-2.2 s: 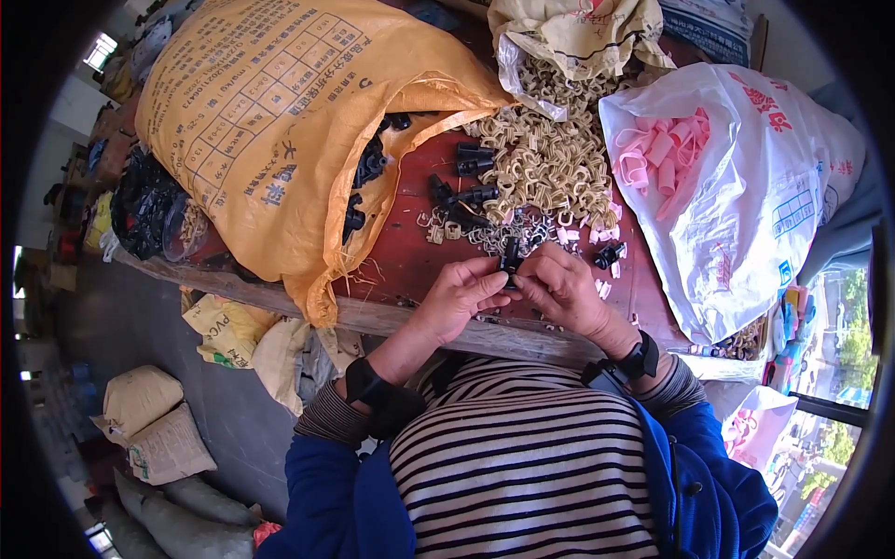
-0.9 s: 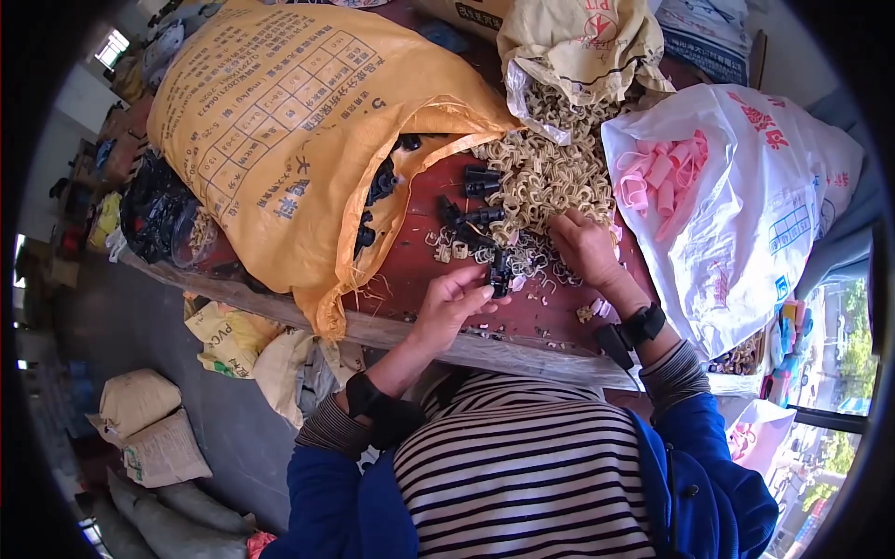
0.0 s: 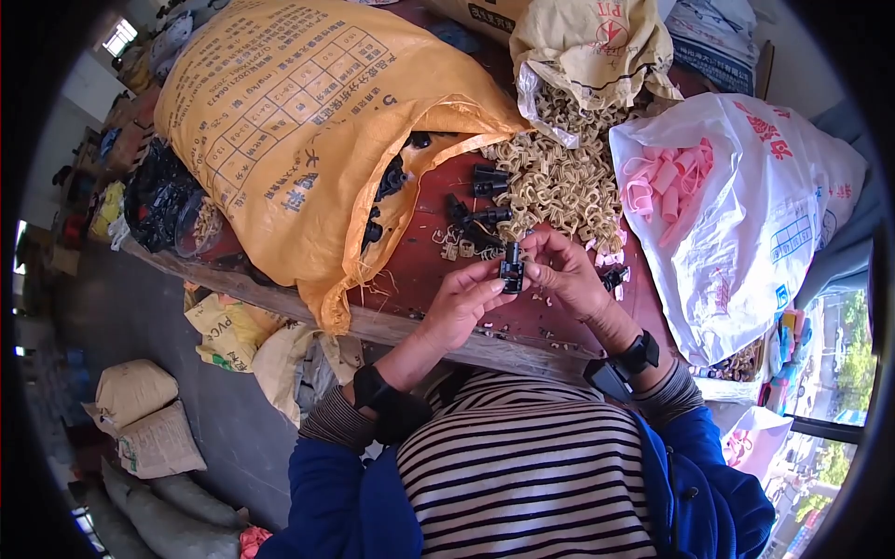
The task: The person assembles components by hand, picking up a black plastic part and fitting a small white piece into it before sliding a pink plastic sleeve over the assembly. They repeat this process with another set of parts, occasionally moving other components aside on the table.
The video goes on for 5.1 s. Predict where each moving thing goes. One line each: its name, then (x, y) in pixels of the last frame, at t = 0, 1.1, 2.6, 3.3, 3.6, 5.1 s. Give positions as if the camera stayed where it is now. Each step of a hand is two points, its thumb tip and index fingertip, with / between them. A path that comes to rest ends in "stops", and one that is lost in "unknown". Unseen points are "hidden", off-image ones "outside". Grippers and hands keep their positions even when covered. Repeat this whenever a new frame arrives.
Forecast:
black plastic part: (512, 268) (516, 282) (513, 284) (537, 288) stops
small pale pink plastic piece: hidden hidden (600, 306) (549, 297) (540, 280) hidden
left hand: (498, 278)/(514, 259) (506, 284)/(517, 275) (506, 290)/(515, 288) (527, 299)/(533, 294) (528, 292)/(535, 286) (529, 284)/(537, 275)
right hand: (530, 264)/(524, 251) (527, 280)/(523, 268) (605, 311)/(607, 300) (558, 293)/(548, 284) (543, 291)/(540, 273) (575, 293)/(565, 273)

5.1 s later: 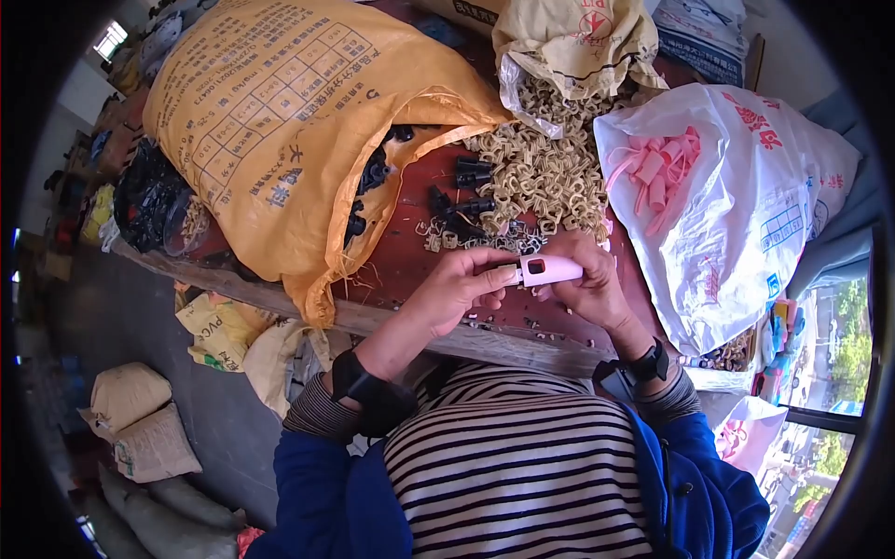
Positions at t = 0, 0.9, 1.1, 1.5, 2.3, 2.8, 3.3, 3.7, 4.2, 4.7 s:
black plastic part: (463, 228) (463, 228) (463, 228) (463, 228) (463, 228) (463, 228) (463, 228) (463, 228) (470, 231) (482, 238)
pink plastic sleeve: (550, 270) (533, 281) (536, 287) (535, 306) hidden hidden hidden hidden hidden hidden
left hand: (511, 272)/(519, 264) (509, 267)/(511, 253) (508, 274)/(506, 250) (517, 286)/(523, 257) (466, 287)/(467, 273) (477, 269)/(476, 263) (507, 279)/(507, 273) (503, 278)/(504, 267) (456, 240)/(458, 214) (475, 254)/(477, 230)
right hand: (558, 281)/(547, 260) (539, 299)/(529, 258) (538, 312)/(518, 257) (523, 327)/(501, 269) (746, 392)/(757, 390) (608, 276)/(610, 268) (521, 284)/(518, 288) (524, 283)/(521, 288) (529, 282)/(530, 284) (528, 276)/(531, 277)

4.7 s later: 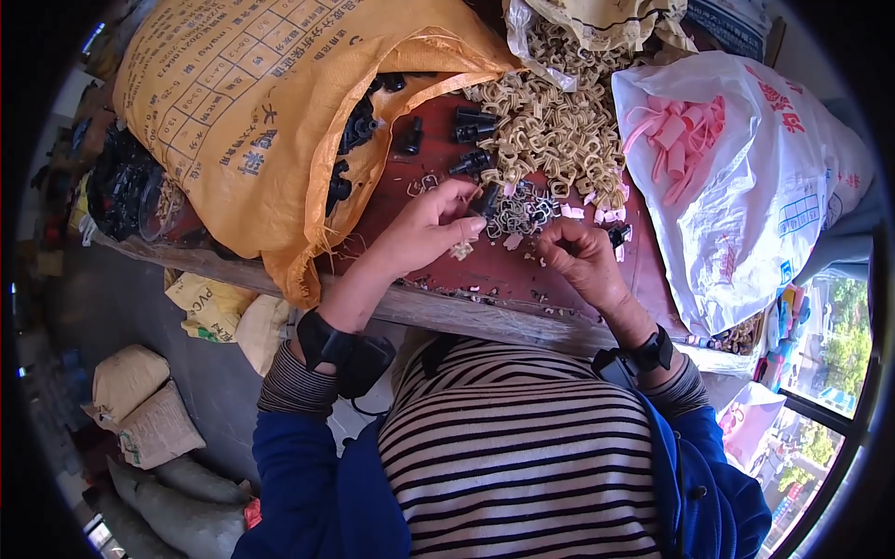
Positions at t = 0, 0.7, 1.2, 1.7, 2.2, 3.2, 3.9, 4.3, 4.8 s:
black plastic part: (487, 203) (507, 229) (509, 242) (507, 252) (505, 254) (515, 247) (517, 248) (516, 246) (512, 252)
small metal wire spring: (536, 242) (515, 244) hidden hidden hidden hidden hidden hidden hidden
left hand: (479, 223)/(481, 193) (490, 230)/(508, 222) (493, 236)/(508, 236) unknown
right hand: (540, 249)/(543, 250) (521, 251)/(525, 249) (519, 260)/(521, 250) (520, 263)/(524, 256) (519, 267)/(523, 260) (514, 261)/(518, 225) (514, 263)/(501, 224) (510, 262)/(500, 224) (509, 269)/(498, 222)

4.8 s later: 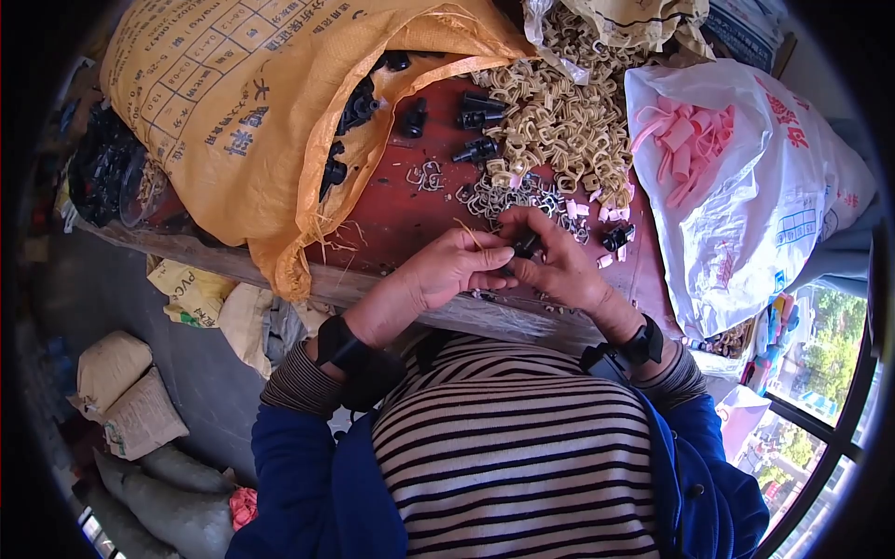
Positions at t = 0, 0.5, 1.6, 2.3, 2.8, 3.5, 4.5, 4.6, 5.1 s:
black plastic part: (522, 250) (524, 253) (471, 226) (461, 217) (474, 223) (473, 223) (513, 225) (516, 228) (548, 254)
left hand: (505, 249)/(519, 252) (505, 250)/(520, 255) (450, 226)/(469, 226) (436, 220)/(461, 220) (450, 226)/(469, 226) (449, 228)/(465, 226) (488, 239)/(500, 218) (490, 241)/(503, 221) (521, 261)/(535, 255)
right hand: (516, 267)/(506, 217) (512, 274)/(500, 215) (640, 379)/(632, 370) (554, 245)/(556, 234) (564, 241)/(569, 233) (555, 264)/(565, 253) (536, 243)/(533, 248) (540, 243)/(537, 250) (564, 279)/(569, 273)

